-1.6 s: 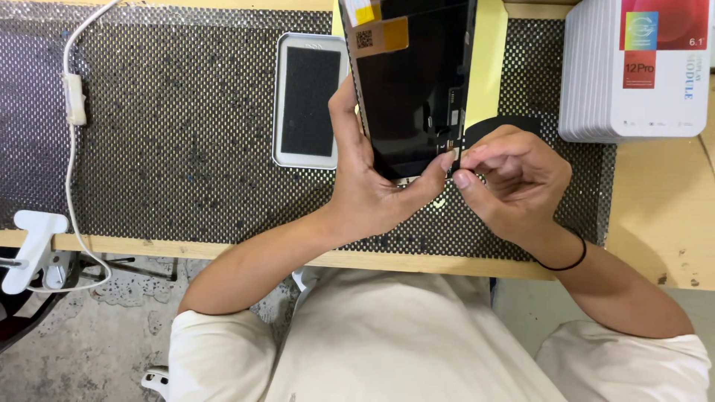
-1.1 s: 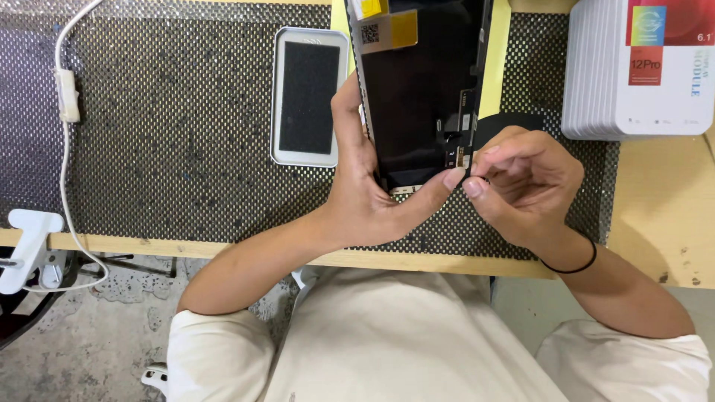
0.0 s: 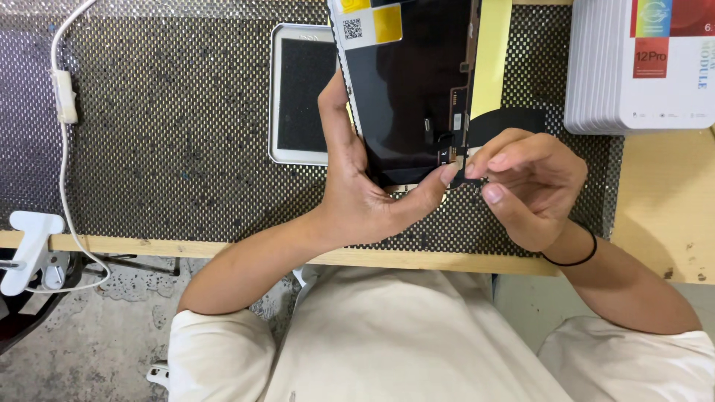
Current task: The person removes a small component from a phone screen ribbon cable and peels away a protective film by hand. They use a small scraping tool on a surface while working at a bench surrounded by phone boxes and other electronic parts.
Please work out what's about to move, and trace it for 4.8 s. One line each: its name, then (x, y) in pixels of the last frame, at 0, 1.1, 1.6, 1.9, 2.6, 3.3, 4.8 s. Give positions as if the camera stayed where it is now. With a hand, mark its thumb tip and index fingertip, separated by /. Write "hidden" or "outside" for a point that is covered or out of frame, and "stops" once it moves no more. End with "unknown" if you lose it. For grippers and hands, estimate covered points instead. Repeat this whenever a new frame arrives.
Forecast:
black phone screen assembly with ribbon cable: (408, 78) (421, 76) (440, 84) (444, 82) (433, 80) (454, 95) (437, 93)
left hand: (451, 167)/(362, 65) (457, 166)/(382, 74) (459, 160)/(402, 84) (462, 166)/(401, 75) (458, 156)/(398, 75) (459, 172)/(416, 77) (459, 162)/(400, 91)
right hand: (488, 182)/(493, 166) (474, 175)/(481, 164) (468, 157)/(480, 154) (481, 143)/(478, 156) (484, 146)/(475, 154) (474, 165)/(494, 144) (479, 182)/(474, 142)

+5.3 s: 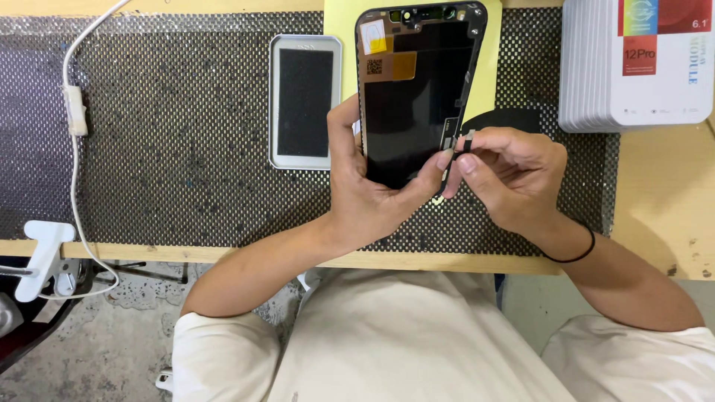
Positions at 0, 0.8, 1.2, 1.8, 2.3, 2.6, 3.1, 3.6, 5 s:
black phone screen assembly with ribbon cable: (417, 96) (411, 92) (424, 92) (438, 102) (439, 102) (438, 101) (436, 101) (417, 87) (420, 85)
left hand: (445, 159)/(383, 101) (440, 151)/(383, 93) (436, 163)/(395, 92) (439, 174)/(406, 97) (437, 174)/(406, 97) (437, 173)/(407, 98) (438, 171)/(404, 97) (438, 156)/(387, 87) (451, 155)/(388, 77)
right hand: (461, 159)/(456, 148) (489, 157)/(462, 139) (461, 159)/(465, 143) (456, 154)/(477, 147) (456, 155)/(478, 147) (456, 155)/(478, 147) (458, 152)/(475, 148) (455, 142)/(469, 137) (452, 147)/(471, 130)

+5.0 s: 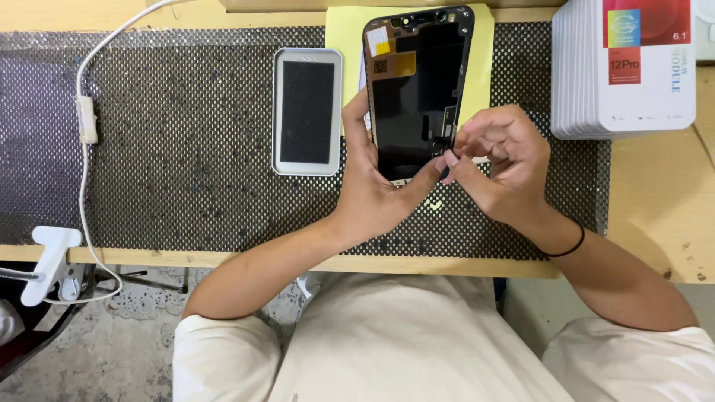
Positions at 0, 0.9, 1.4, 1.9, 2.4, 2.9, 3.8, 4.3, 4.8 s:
black phone screen assembly with ribbon cable: (416, 94) (416, 97) (410, 95) (409, 99) (438, 112) (436, 112) (406, 84) (384, 77) (369, 64)
left hand: (446, 158)/(385, 86) (425, 155)/(388, 90) (425, 153)/(375, 86) (432, 157)/(376, 92) (436, 178)/(402, 101) (432, 179)/(405, 96) (416, 140)/(375, 75) (404, 123)/(354, 63) (394, 109)/(346, 56)
right hand: (448, 152)/(465, 136) (451, 151)/(466, 129) (447, 157)/(459, 148) (458, 155)/(454, 144) (456, 166)/(466, 140) (458, 156)/(467, 138) (442, 151)/(441, 124) (445, 141)/(431, 116) (444, 62)/(454, 15)

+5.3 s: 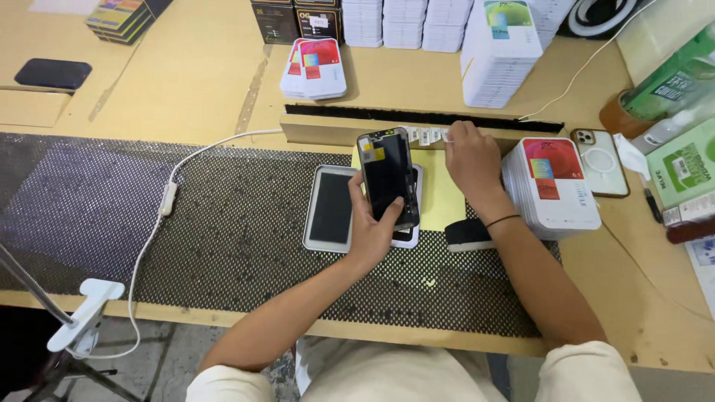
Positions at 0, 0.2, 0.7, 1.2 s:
black phone screen assembly with ribbon cable: (388, 178) (390, 181) (395, 180) (403, 179)
small white barcode sticker: (446, 136) (437, 144) (398, 178) (396, 183)
left hand: (398, 202)/(372, 171) (396, 206)/(372, 173) (402, 217)/(381, 178) (414, 216)/(390, 179)
right hand: (450, 138)/(455, 138) (461, 131)/(468, 139) (410, 207)/(409, 182) (400, 186)/(421, 166)

